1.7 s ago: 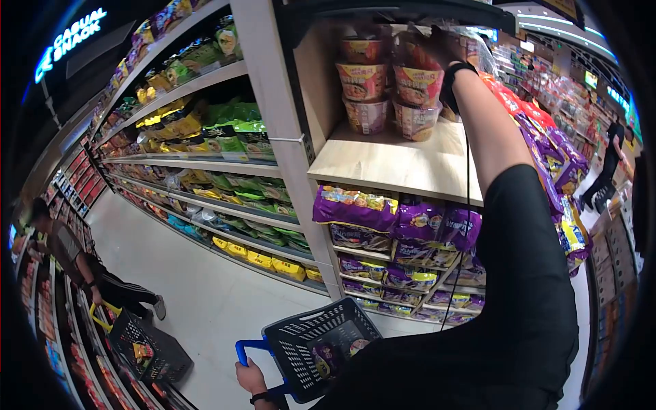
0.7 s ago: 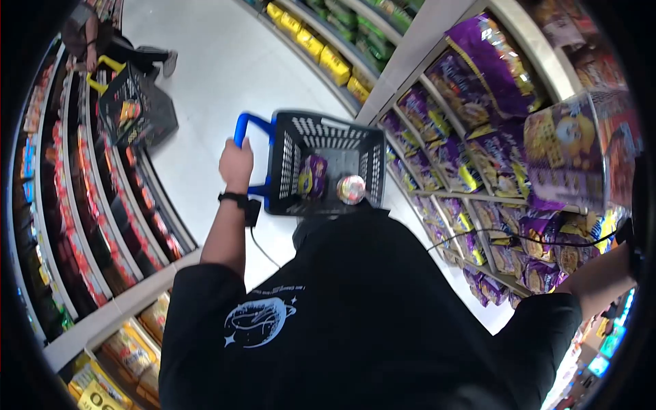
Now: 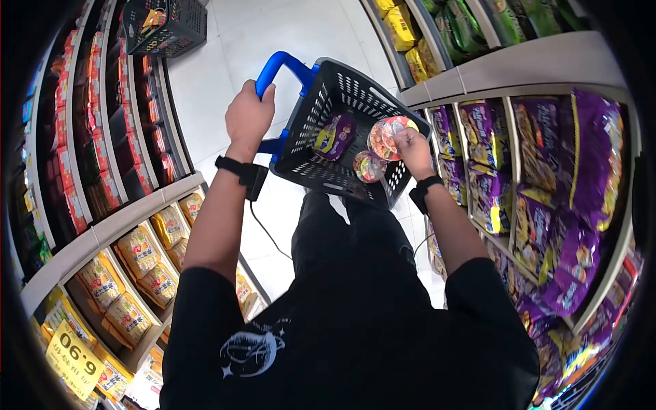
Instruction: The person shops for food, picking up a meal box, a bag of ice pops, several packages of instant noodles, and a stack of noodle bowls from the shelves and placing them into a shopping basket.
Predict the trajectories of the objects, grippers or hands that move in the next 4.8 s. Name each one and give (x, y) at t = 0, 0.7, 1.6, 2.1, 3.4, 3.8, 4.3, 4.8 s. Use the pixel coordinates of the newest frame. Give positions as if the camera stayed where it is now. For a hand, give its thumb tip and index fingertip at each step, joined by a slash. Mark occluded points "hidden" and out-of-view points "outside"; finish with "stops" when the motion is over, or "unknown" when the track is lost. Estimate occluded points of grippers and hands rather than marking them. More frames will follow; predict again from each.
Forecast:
dark shopping basket with blue handle: (351, 135) (353, 128) (331, 111) (348, 40) outside outside outside outside
red-lidded instant noodle bowl: (392, 137) (384, 139) (333, 119) (361, 49) outside (341, 34) stops
left hand: (271, 87)/(258, 95) (277, 82)/(264, 89) (247, 94)/(243, 87) outside outside outside outside unknown
right hand: (397, 138)/(400, 138) (391, 155)/(391, 159) (354, 153)/(358, 152) (367, 184)/(366, 183) unknown

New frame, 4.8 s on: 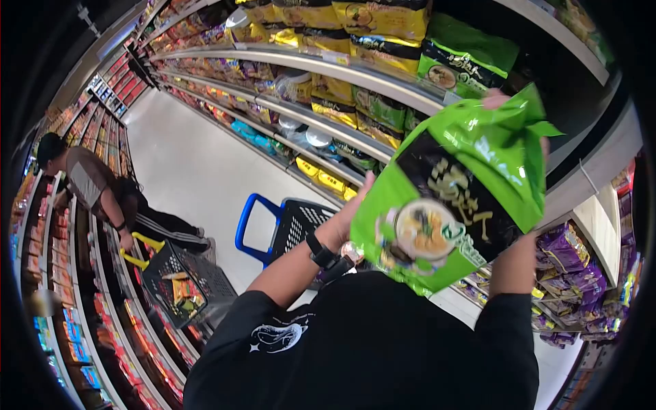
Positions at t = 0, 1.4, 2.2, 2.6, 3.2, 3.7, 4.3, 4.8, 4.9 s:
dark shopping basket with blue handle: (299, 228) (299, 228) (299, 228) (299, 228) (299, 228) (297, 239) (298, 226) (305, 218) (316, 221)
red-lidded instant noodle bowl: (353, 253) (353, 253) (353, 253) (353, 253) (353, 253) (353, 253) (342, 236) (327, 211) (338, 212)
green instant noodle multipack: (453, 193) (377, 227) (387, 229) (360, 228) (294, 241) (322, 244) (306, 225) (297, 188) (309, 188)
left hand: (375, 188)/(398, 182) (346, 251)/(325, 207) (339, 230)/(332, 206) (319, 205)/(328, 199) (293, 224)/(295, 215) (250, 220)/(240, 210) (251, 219)/(244, 222) stops
right hand: (506, 122)/(503, 101) (424, 212)/(406, 214) (428, 216)/(410, 216) (405, 203)/(391, 202) (328, 239)/(326, 228) (335, 248)/(339, 245) (320, 232)/(321, 233) (342, 248)/(343, 250) (362, 261)/(364, 263)

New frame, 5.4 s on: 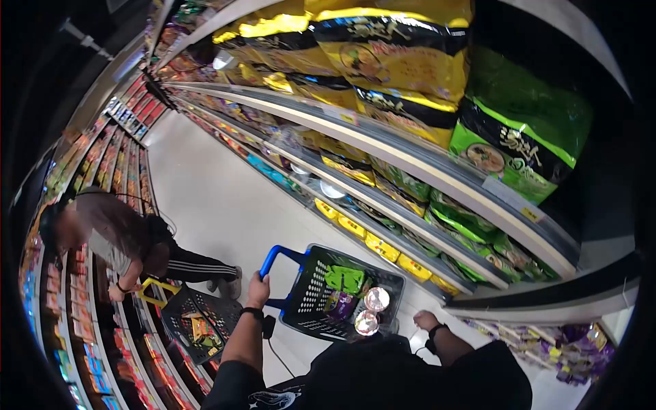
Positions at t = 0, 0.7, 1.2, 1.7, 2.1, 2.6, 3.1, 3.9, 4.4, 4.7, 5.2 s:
dark shopping basket with blue handle: (341, 294) (314, 274) (274, 256) (244, 222) stops
red-lidded instant noodle bowl: (376, 299) (365, 292) (342, 273) stops
green instant noodle multipack: (344, 279) (346, 263) (324, 248) stops
yellow and black instant noodle multipack: (395, 49) (395, 49) (397, 46) (373, 48) (305, 108) (281, 218) (276, 246) (278, 248) (283, 254) (286, 256) (287, 247)
left hand: (267, 275)/(262, 271) (266, 231)/(265, 227) (238, 212)/(237, 207) (251, 242)/(250, 237) (277, 236)/(280, 215) (244, 240)/(261, 211) (236, 256)/(252, 228) (237, 260)/(253, 231) (238, 270)/(246, 221) (242, 268)/(246, 219) (246, 267)/(249, 221)
right hand: (413, 319)/(413, 320) (426, 169)/(429, 176) (444, 12)/(475, 49) (430, 34)/(446, 73) (340, 61)/(391, 108) (278, 204)/(297, 227) (288, 212)/(297, 217) (303, 211)/(309, 220) (293, 223)/(302, 213) (287, 243)/(295, 232) (276, 226)/(287, 219)

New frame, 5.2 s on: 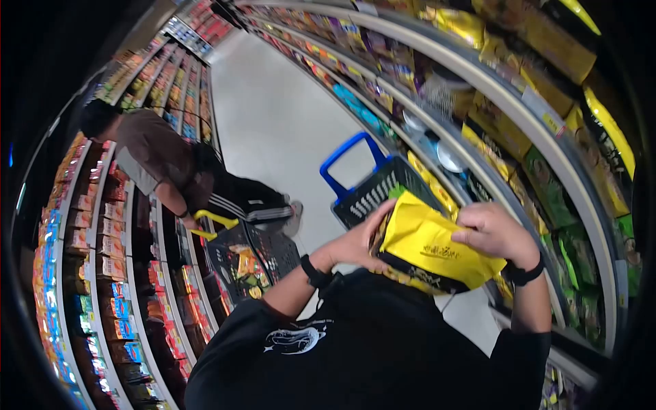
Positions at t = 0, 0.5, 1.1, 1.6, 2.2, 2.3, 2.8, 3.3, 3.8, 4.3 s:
dark shopping basket with blue handle: (377, 195) (353, 182) (359, 161) (360, 168) (358, 195) (353, 190) (346, 179) (339, 152) (338, 129) (319, 98)
red-lidded instant noodle bowl: (423, 241) (423, 241) (396, 197) (395, 203) (398, 227) (395, 224) (379, 211) (366, 200) (364, 175) (362, 143)
green instant noodle multipack: (411, 208) (411, 208) (409, 206) (409, 207) (412, 208) (411, 205) (409, 209) (394, 199) (388, 181) (378, 151)
yellow and black instant noodle multipack: (436, 246) (435, 219) (385, 221) (365, 188) (354, 209) (348, 205) (347, 184) (346, 166) (345, 149) (337, 128)
left hand: (387, 269)/(394, 201) (331, 148)/(323, 132) (343, 151)/(339, 152) (341, 149)/(336, 151) (286, 228)/(290, 224) (277, 234)/(278, 237) (276, 170)/(278, 169) (274, 134)/(276, 136) (278, 108)/(282, 109) (292, 86)/(296, 86)
right hand: (457, 237)/(470, 230) (424, 212)/(430, 212) (384, 216)/(385, 216) (373, 256)/(378, 260) (337, 169)/(344, 168) (328, 162)/(340, 163) (336, 143)/(346, 145) (337, 122)/(347, 125) (334, 104)/(341, 108) (315, 96)/(316, 101)

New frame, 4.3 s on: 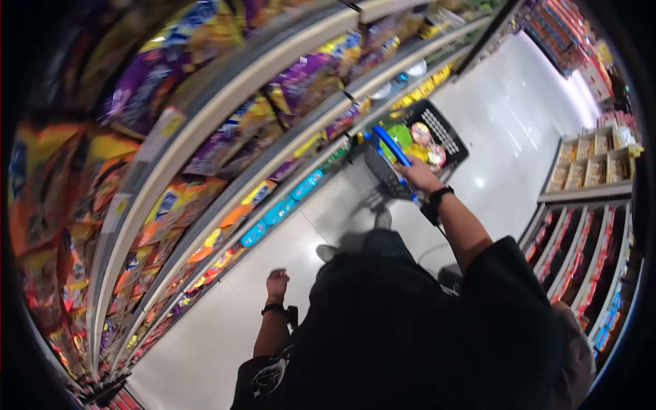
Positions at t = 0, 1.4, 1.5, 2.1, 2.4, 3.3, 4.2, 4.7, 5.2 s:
dark shopping basket with blue handle: (415, 149) (300, 278) (294, 283) (254, 303) (252, 305) (231, 305) (236, 304) (240, 304) (235, 305)
red-lidded instant noodle bowl: (420, 133) (330, 240) (321, 246) (275, 276) (270, 279) (260, 282) (260, 282) (260, 282) (248, 284)
green instant noodle multipack: (396, 139) (297, 245) (290, 251) (251, 276) (247, 278) (241, 288) (241, 288) (241, 288) (234, 288)
yellow and black instant noodle multipack: (415, 154) (309, 298) (292, 308) (251, 328) (248, 329) (240, 334) (240, 334) (240, 334) (226, 330)
purple and yellow instant noodle multipack: (102, 23) (102, 23) (102, 23) (102, 23) (102, 23) (97, 22) (70, 45) (32, 126) (210, 269)
left hand: (286, 276)/(285, 270) (268, 296)/(269, 292) (255, 301)/(253, 301) (213, 327)/(214, 330) (208, 334)/(208, 337) (205, 357)/(205, 361) (209, 357)/(208, 356) (209, 356)/(208, 355) (204, 350)/(207, 353)
right hand: (396, 167)/(399, 169) (270, 305)/(268, 300) (287, 301)/(286, 297) (340, 292)/(344, 292) (322, 247)/(319, 247) unknown

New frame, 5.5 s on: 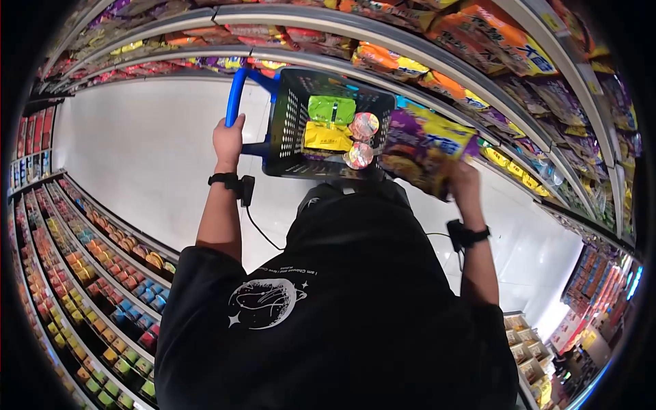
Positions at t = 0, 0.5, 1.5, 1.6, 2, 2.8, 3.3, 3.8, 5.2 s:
dark shopping basket with blue handle: (330, 125) (333, 112) (297, 140) (287, 144) (244, 146) (175, 115) (145, 126) (129, 123) (88, 102)
red-lidded instant noodle bowl: (364, 126) (367, 109) (345, 129) (342, 132) hidden hidden hidden hidden hidden
green instant noodle multipack: (331, 110) (334, 99) (313, 117) (310, 119) (292, 119) (236, 106) hidden hidden hidden
yellow and black instant noodle multipack: (327, 136) (327, 105) (274, 156) (266, 161) hidden hidden hidden hidden hidden
purple and yellow instant noodle multipack: (425, 150) (349, 146) (324, 161) (315, 166) (283, 162) (201, 132) hidden hidden (89, 104)
left hand: (242, 115)/(238, 126) (243, 113)/(239, 124) (210, 172)/(214, 176) (206, 207)/(207, 209) (197, 254)/(198, 254) (131, 208)/(134, 206) (124, 216)/(127, 217) (105, 197)/(108, 199) (71, 104)/(72, 103)
right hand: (447, 162)/(445, 171) (362, 151)/(366, 157) (218, 152)/(233, 140) (214, 146)/(230, 145) (199, 139)/(207, 138) (155, 108)/(160, 103) (135, 110)/(142, 108) (124, 101)/(129, 102) (87, 104)/(88, 109)

